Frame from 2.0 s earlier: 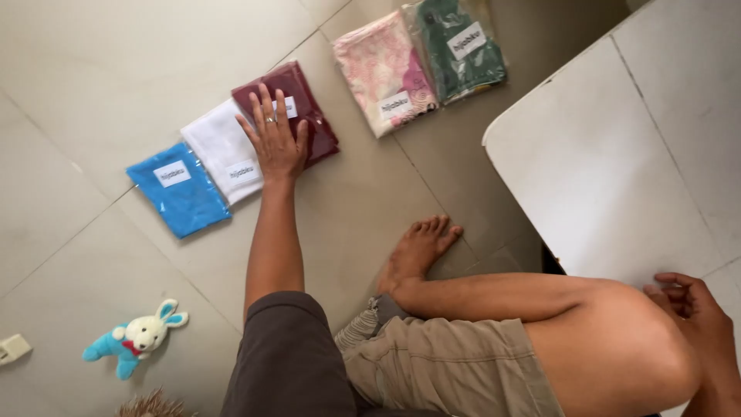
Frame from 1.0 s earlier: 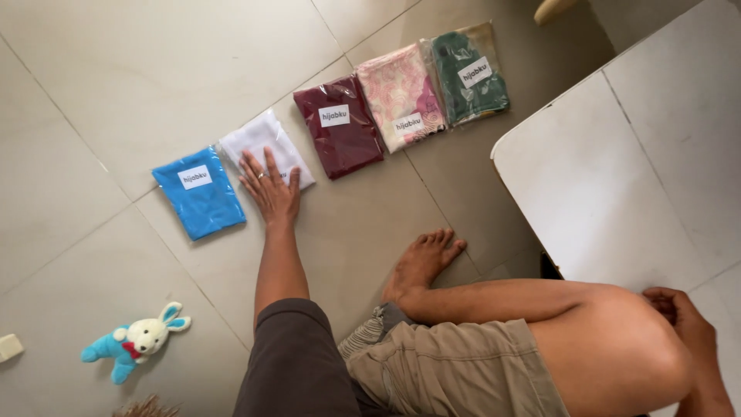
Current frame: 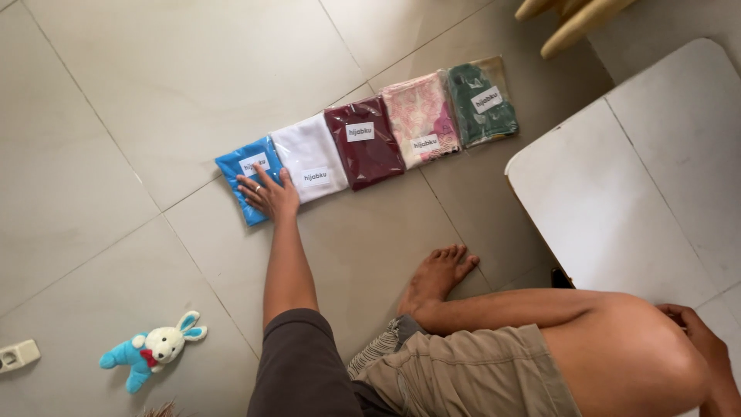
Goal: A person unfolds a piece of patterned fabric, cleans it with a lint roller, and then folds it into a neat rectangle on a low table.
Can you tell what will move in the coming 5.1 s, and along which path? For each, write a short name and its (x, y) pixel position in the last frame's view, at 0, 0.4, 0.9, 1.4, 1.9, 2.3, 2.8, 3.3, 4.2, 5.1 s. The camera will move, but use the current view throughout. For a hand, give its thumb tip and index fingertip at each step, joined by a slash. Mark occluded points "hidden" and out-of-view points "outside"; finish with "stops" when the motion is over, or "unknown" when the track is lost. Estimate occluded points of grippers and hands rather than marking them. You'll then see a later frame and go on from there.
blue hijab packet: (254, 178) (229, 189) hidden hidden hidden hidden hidden hidden hidden hidden
left hand: (284, 170)/(254, 164) (302, 146)/(268, 123) unknown
right hand: (654, 339)/(663, 306) (718, 349)/(729, 313) outside outside outside outside outside outside outside outside

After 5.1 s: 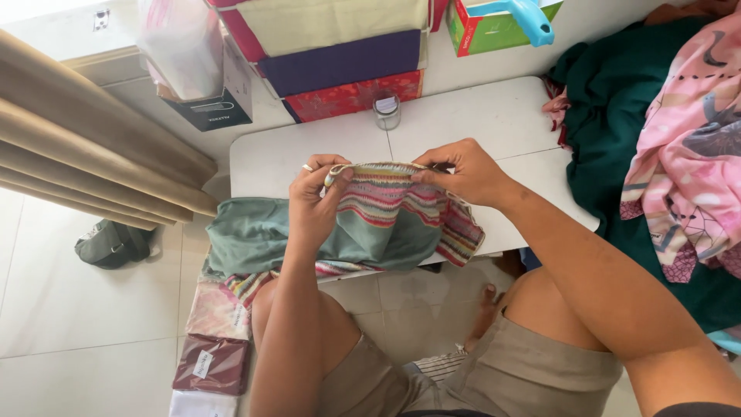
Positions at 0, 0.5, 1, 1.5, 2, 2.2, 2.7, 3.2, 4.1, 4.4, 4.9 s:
green scarf with striped and patterned borders: (347, 232) (324, 235) (318, 234) (362, 219) (370, 227) (370, 225) (345, 229) (326, 180) (323, 232) (355, 232) (359, 241)
left hand: (350, 171)/(354, 178) (399, 188)/(396, 195) (396, 180)/(395, 188) (329, 170)/(346, 174) (318, 182)/(337, 189) (314, 178)/(332, 188) (285, 209)/(273, 187) (157, 204)/(140, 187) (194, 175)/(197, 173) (316, 206)/(318, 176) (349, 167)/(391, 196)
right hand: (415, 178)/(410, 174) (400, 215)/(407, 200) (408, 212)/(422, 196) (466, 147)/(473, 148) (522, 122)/(504, 136) (524, 119)/(509, 132) (483, 175)/(482, 147) (656, 64)/(655, 45) (485, 236)/(466, 239) (457, 194)/(442, 156) (449, 189)/(418, 171)

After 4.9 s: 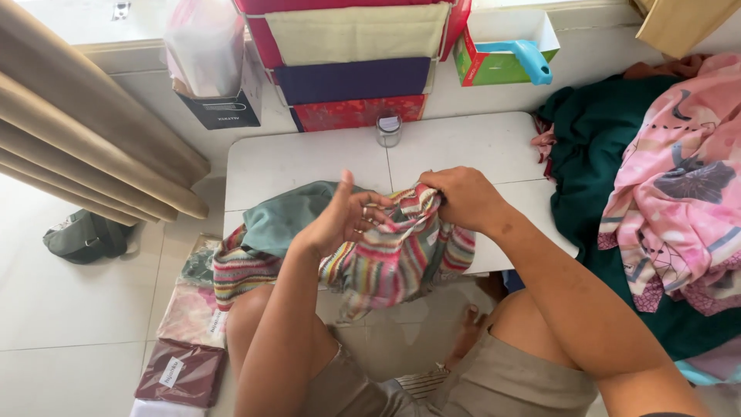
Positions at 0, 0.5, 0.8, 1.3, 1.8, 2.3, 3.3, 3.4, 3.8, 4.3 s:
green scarf with striped and patterned borders: (353, 249) (355, 243) (354, 250) (357, 251) (354, 252) (329, 243) (337, 237) (338, 233) (337, 233) (327, 246)
left hand: (352, 176)/(388, 207) (368, 190)/(360, 185) (377, 194)/(369, 193) (391, 192)/(385, 191) (390, 189)/(392, 194) (414, 216)/(399, 212) (303, 179)/(288, 188) (292, 175)/(279, 187) (282, 165)/(272, 182) (313, 175)/(319, 177)
right hand: (441, 205)/(414, 186) (437, 215)/(423, 177) (402, 219)/(395, 167) (414, 213)/(402, 168) (417, 211)/(409, 190) (427, 210)/(420, 191) (435, 199)/(430, 198) (436, 184)/(433, 188) (453, 191)/(450, 186) (452, 314)/(444, 315)

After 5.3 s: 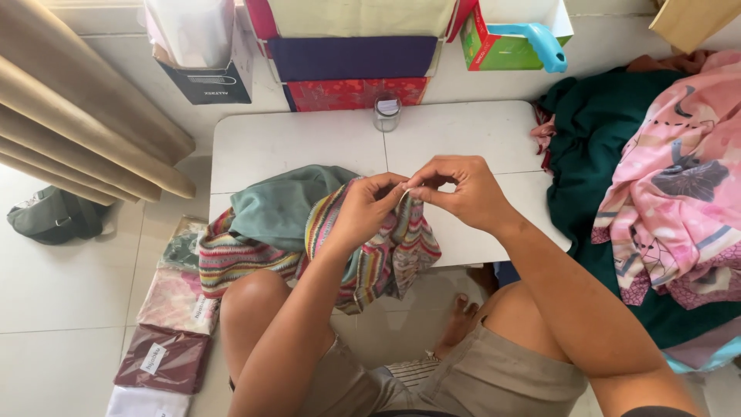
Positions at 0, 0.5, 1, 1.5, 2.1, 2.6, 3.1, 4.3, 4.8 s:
green scarf with striped and patterned borders: (318, 234) (316, 232) (354, 228) (392, 203) (388, 223) (358, 203) (349, 215) (347, 126) (323, 163)
left hand: (406, 188)/(415, 188) (406, 195)/(416, 192) (365, 187)/(378, 168) (270, 234)/(279, 197) (292, 269)/(320, 252) (168, 181)/(164, 162) (125, 217)/(157, 200) unknown
right hand: (414, 195)/(411, 187) (414, 189)/(411, 176) (480, 118)/(480, 122) (624, 86)/(626, 91) (588, 106)/(588, 106) (540, 125)/(540, 125) (528, 135)/(526, 132) (541, 131)/(542, 119) (652, 124)/(653, 102)

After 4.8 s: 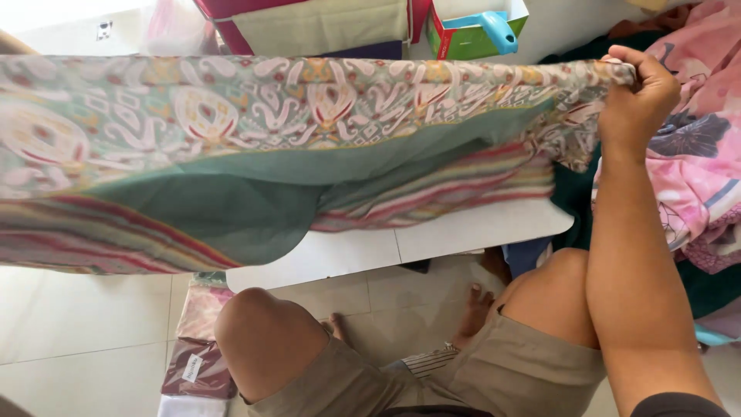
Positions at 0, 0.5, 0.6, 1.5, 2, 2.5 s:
green scarf with striped and patterned borders: (301, 162) (320, 193) (319, 223) (386, 236) (382, 225) (363, 225)
right hand: (604, 75)/(599, 53) (560, 149)/(576, 150) (545, 169)/(555, 160) (345, 229)/(333, 223) (341, 201)/(341, 200) (361, 205)/(356, 193)

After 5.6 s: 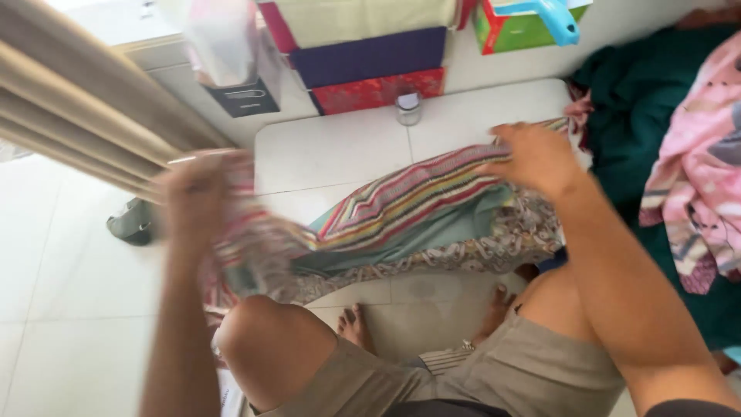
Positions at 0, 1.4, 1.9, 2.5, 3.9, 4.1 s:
green scarf with striped and patterned borders: (405, 226) (392, 220) (393, 221) (389, 221) (353, 211) (353, 214)
left hand: (238, 191)/(229, 165) (342, 150)/(344, 152) (346, 156)/(344, 156) (334, 154)/(332, 151) (119, 148)/(120, 155) (99, 158)/(105, 162)
right hand: (483, 171)/(492, 133) (365, 184)/(361, 171) (367, 190)/(363, 171) (362, 184)/(362, 169) (363, 228)/(359, 231) (387, 248)/(369, 240)

